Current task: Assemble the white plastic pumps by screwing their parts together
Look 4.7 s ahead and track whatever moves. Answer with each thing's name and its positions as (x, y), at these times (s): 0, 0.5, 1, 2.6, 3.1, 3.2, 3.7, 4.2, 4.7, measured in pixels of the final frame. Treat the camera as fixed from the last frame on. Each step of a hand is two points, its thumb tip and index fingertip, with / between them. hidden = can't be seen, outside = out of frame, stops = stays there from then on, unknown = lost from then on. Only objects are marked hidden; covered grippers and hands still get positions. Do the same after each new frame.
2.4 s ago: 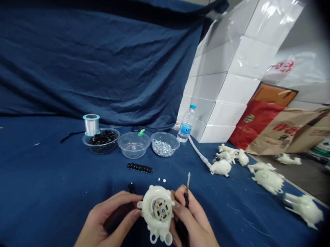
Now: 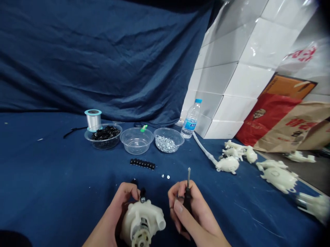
white plastic pump with motor: (145, 223) (134, 214) (124, 199) hidden hidden hidden (121, 198) (122, 205) (123, 209)
black-handled screwdriver: (188, 198) (182, 198) (181, 197) (171, 199) (169, 202) (170, 202) (179, 208) (172, 225) (172, 226)
right hand: (176, 194)/(179, 199) (170, 197)/(170, 203) (170, 197)/(170, 202) (164, 216)/(160, 185) (167, 218)/(165, 185) (167, 217)/(166, 186) (173, 201)/(168, 209) (171, 223)/(166, 226) (170, 224)/(165, 226)

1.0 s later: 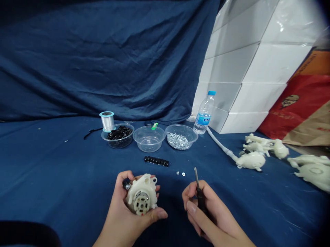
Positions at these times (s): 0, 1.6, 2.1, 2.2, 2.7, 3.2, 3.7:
white plastic pump with motor: (142, 196) hidden hidden hidden (140, 194) (141, 201) (143, 204)
black-handled screwdriver: (200, 196) (189, 197) (187, 200) (188, 200) (199, 206) (193, 223) (193, 224)
right hand: (188, 195)/(189, 200) (183, 213)/(176, 183) (186, 216)/(182, 183) (186, 215)/(183, 184) (192, 199)/(187, 206) (191, 221)/(186, 224) (190, 222)/(186, 224)

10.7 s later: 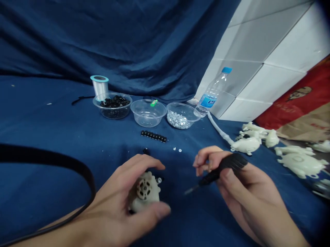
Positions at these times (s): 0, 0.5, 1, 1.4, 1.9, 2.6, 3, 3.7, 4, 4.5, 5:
white plastic pump with motor: (145, 192) (147, 192) (147, 192) (146, 191) (149, 193) (152, 192) (150, 193) (149, 193) (149, 194) stops
black-handled screwdriver: (217, 173) (166, 173) (160, 175) (158, 175) (155, 175) (155, 176) (175, 174) (156, 186) (161, 187) (172, 177) (161, 186)
left hand: (166, 194)/(162, 166) (165, 211)/(159, 178) (166, 206)/(160, 172) (157, 188)/(159, 165) (156, 205)/(160, 174) (157, 202)/(161, 181) (157, 209)/(160, 188) (156, 207)/(161, 185) (155, 209)/(162, 186) (156, 214)/(160, 190) (155, 211)/(164, 187)
right hand: (216, 166)/(209, 166) (178, 126)/(209, 164) (169, 128)/(198, 161) (168, 133)/(198, 164) (165, 134)/(194, 164) (177, 131)/(189, 171) (190, 136)/(179, 180) (174, 119)/(176, 176) (190, 117)/(188, 172) (175, 114)/(171, 172) (183, 124)/(195, 171)

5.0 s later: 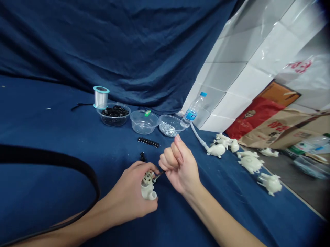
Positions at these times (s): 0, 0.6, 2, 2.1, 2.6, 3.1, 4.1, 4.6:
white plastic pump with motor: (148, 185) (149, 187) (149, 188) (149, 186) (148, 186) (148, 186) (152, 192) (149, 189)
black-handled screwdriver: (161, 173) (156, 181) (161, 178) (160, 177) (163, 169) (170, 172) (170, 175) (174, 174)
left hand: (154, 196)/(160, 179) (154, 198)/(156, 186) (153, 199)/(159, 180) (153, 198)/(159, 180) (155, 199)/(157, 181) (156, 198)/(159, 177) (151, 199)/(158, 180) (154, 201)/(152, 173)
right hand: (175, 134)/(181, 164) (176, 140)/(174, 171) (179, 132)/(176, 161) (180, 132)/(174, 159) (163, 164)/(160, 158) (178, 175)/(170, 179) (168, 175)/(176, 186) (171, 178)/(172, 178)

